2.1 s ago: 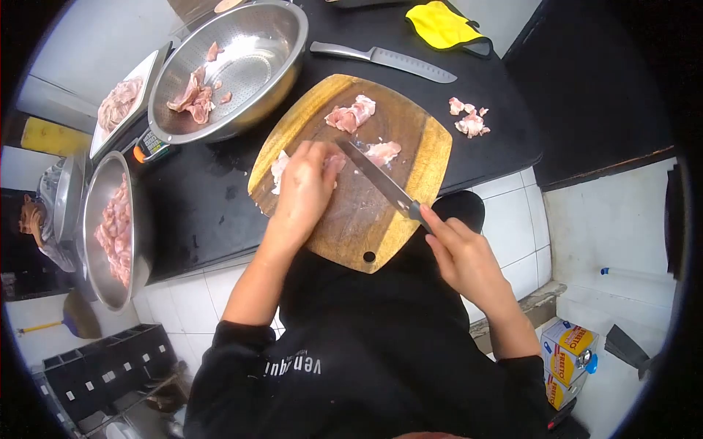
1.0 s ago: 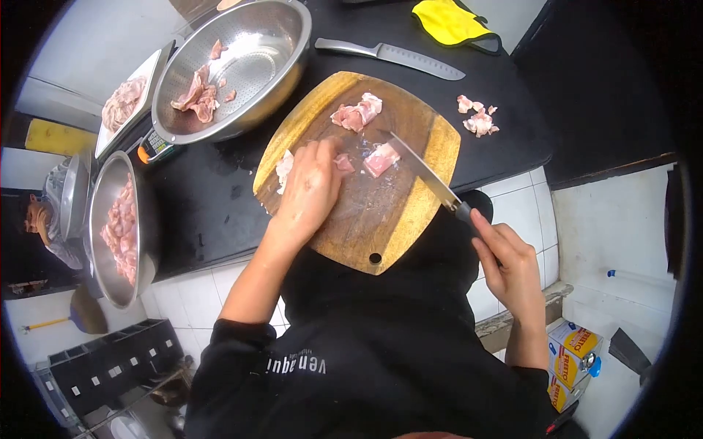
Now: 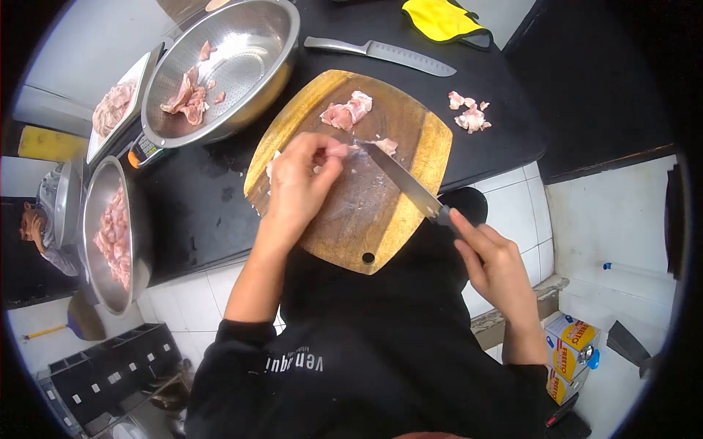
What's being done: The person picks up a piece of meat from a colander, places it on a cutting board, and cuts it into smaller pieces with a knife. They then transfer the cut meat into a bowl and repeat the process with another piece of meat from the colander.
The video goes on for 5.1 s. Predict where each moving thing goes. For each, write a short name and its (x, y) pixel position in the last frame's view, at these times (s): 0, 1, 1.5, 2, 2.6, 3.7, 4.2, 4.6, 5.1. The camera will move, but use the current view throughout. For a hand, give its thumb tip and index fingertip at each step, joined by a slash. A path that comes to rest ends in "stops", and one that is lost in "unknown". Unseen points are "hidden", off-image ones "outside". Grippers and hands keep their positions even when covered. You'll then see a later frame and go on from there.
dark-handled kitchen knife: (415, 192) (410, 132) (371, 152) (77, 218) (395, 105) (411, 144) (417, 149) (396, 157) (394, 154)
fatty piece of raw meat: (272, 169) (272, 169) hidden hidden (287, 184) (353, 151) (341, 152) (337, 150) (343, 149)
handful of cut meat chunks: (347, 111) (349, 112) (308, 113) (90, 238) hidden hidden hidden hidden hidden
left hand: (337, 152)/(334, 144) (349, 143)/(323, 95) (320, 131)/(296, 93) (98, 232)/(69, 229) (284, 173)/(285, 149) (357, 139)/(355, 125) (333, 128)/(322, 101) (315, 149)/(315, 130) (337, 154)/(340, 143)
right hand: (463, 243)/(454, 208) (449, 176)/(439, 147) (421, 203)/(408, 163) (116, 220)/(92, 206) (451, 166)/(450, 127) (457, 198)/(457, 168) (457, 199)/(457, 169) (452, 191)/(439, 165) (452, 191)/(436, 165)

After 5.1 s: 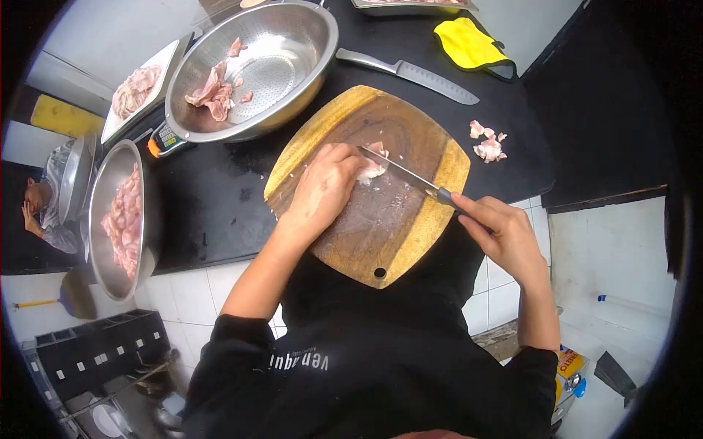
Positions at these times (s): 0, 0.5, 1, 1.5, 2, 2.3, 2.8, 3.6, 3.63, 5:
dark-handled kitchen knife: (417, 178) (451, 171) (447, 166) (415, 188) (410, 198) (402, 184) (411, 201) (410, 207) (417, 201) (92, 229)
fatty piece of raw meat: (369, 167) (365, 170) (380, 158) (379, 169) (382, 166) (374, 170) (364, 172) (338, 161) (338, 160) hidden
small bunch of diced meat: hidden hidden (414, 152) (414, 152) (414, 152) (414, 152) (414, 152) (414, 152) (414, 152) (99, 254)
left hand: (362, 171)/(366, 161) (354, 172)/(354, 158) (379, 168)/(368, 160) (367, 174)/(367, 159) (375, 177)/(373, 166) (369, 177)/(368, 168) (350, 176)/(347, 161) (341, 160)/(337, 152) (344, 160)/(341, 152) (104, 239)/(75, 232)
right hand: (467, 218)/(456, 193) (485, 216)/(482, 189) (478, 218)/(481, 185) (449, 242)/(447, 208) (448, 262)/(435, 218) (437, 241)/(425, 200) (446, 254)/(443, 217) (447, 256)/(442, 223) (451, 254)/(447, 221) (141, 240)/(106, 225)

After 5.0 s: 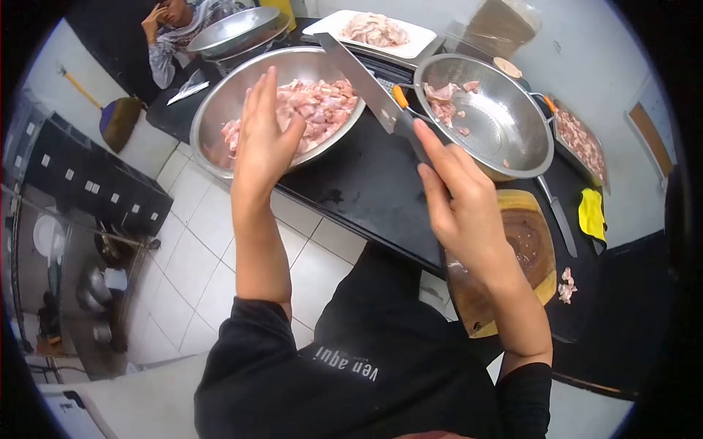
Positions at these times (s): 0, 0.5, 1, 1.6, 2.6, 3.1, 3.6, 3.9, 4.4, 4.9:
dark-handled kitchen knife: (376, 99) (539, 213) (529, 221) (572, 239) (544, 230) (543, 236) (540, 247) (544, 244) (555, 249) (550, 251)
clump of raw meat slices: (442, 102) (440, 122) (445, 134) (534, 231) (514, 246) stops
small scrap of raw meat: (471, 87) (471, 87) (471, 87) (471, 87) (466, 128) (495, 167) (500, 168) (502, 174) hidden hidden
left hand: (301, 107)/(274, 66) (458, 123)/(473, 90) (450, 133)/(453, 123) (545, 229)/(559, 217) (469, 106)/(475, 110) (486, 163)/(488, 154) (493, 165)/(497, 166) (503, 176)/(508, 179) (529, 237)/(541, 231) (514, 224)/(505, 200)
right hand: (425, 169)/(416, 121) (543, 276)/(555, 247) (534, 281)/(545, 254) (560, 292)/(574, 273) (542, 288)/(553, 268) (540, 294)/(552, 274) (536, 301)/(548, 282) (538, 300)/(550, 281) stops

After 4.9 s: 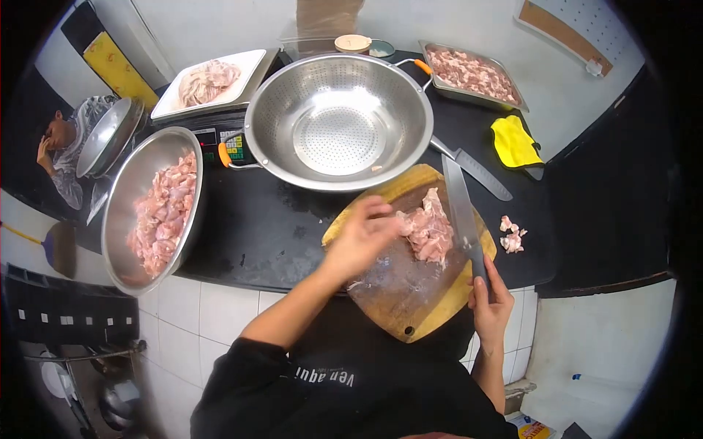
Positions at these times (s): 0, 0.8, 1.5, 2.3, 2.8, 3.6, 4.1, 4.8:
dark-handled kitchen knife: (464, 219) (446, 218) (462, 240) (470, 245) (469, 246) (470, 246) (475, 251) (487, 250)
small oblong piece of raw meat: hidden hidden hidden hidden (408, 239) (403, 248) (393, 224) (393, 224)
left hand: (395, 222)/(381, 195) (336, 184)/(348, 181) (364, 162)/(375, 160) (433, 253)/(442, 235) (407, 242)/(412, 228) (396, 244)/(404, 229) (431, 247)/(436, 235) (415, 247)/(418, 240)
right hand: (475, 278)/(483, 254) (462, 272)/(470, 246) (478, 294)/(485, 272) (485, 295)/(490, 275) (484, 298)/(490, 279) (487, 296)/(492, 275) (491, 301)/(497, 281) (494, 303)/(501, 283)

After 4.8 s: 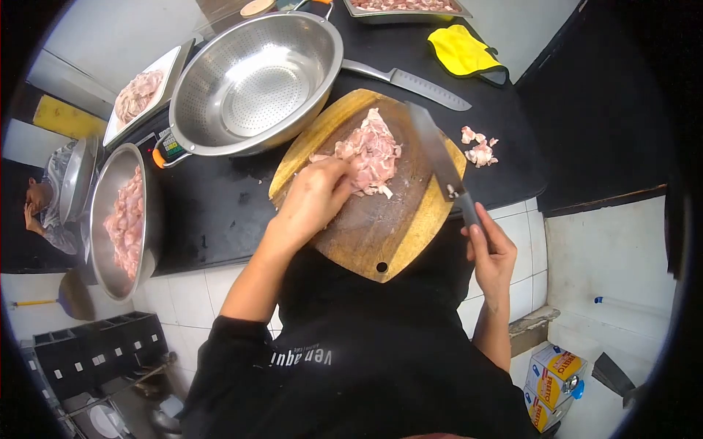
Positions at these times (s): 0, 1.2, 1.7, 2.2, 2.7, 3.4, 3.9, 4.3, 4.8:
dark-handled kitchen knife: (444, 167) (412, 173) (382, 199) (359, 219) (334, 233) (345, 239) (406, 235) (420, 212) (410, 215)
left hand: (349, 180)/(352, 172) (337, 175)/(324, 142) (328, 201)/(320, 192) (291, 208)/(288, 199) (299, 218)/(293, 215) (277, 219)/(273, 214) (323, 194)/(319, 168) (316, 185)/(312, 177) (319, 198)/(311, 186)
right hand: (468, 228)/(472, 202) (442, 233)/(444, 214) (426, 249)/(428, 221) (406, 258)/(400, 232) (381, 270)/(363, 242) (392, 274)/(377, 244) (455, 276)/(450, 247) (459, 248)/(455, 222) (452, 267)/(453, 236)

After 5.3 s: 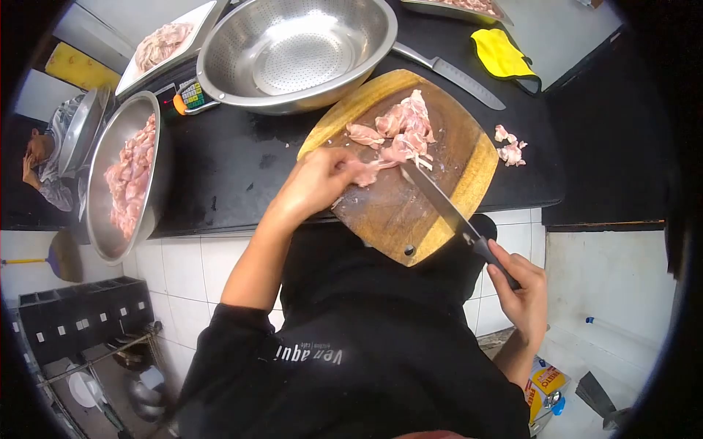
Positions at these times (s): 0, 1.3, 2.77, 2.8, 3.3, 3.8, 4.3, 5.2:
dark-handled kitchen knife: (448, 213) (448, 203) (451, 168) (452, 168) (454, 171) (449, 172) (440, 174) (424, 192)
small oblong piece of raw meat: (364, 135) (371, 129) (381, 108) stops
left hand: (361, 166)/(352, 164) (364, 126)/(365, 114) (407, 176)/(406, 153) (405, 177)/(407, 155) (417, 146)/(412, 139) (379, 176)/(386, 181) (396, 162)/(388, 144) (381, 157)/(373, 144)
right hand: (491, 264)/(492, 236) (477, 259)/(479, 228) (480, 222)/(486, 193) (480, 223)/(486, 193) (480, 228)/(486, 203) (476, 228)/(481, 202) (470, 230)/(476, 200) (456, 242)/(458, 213)

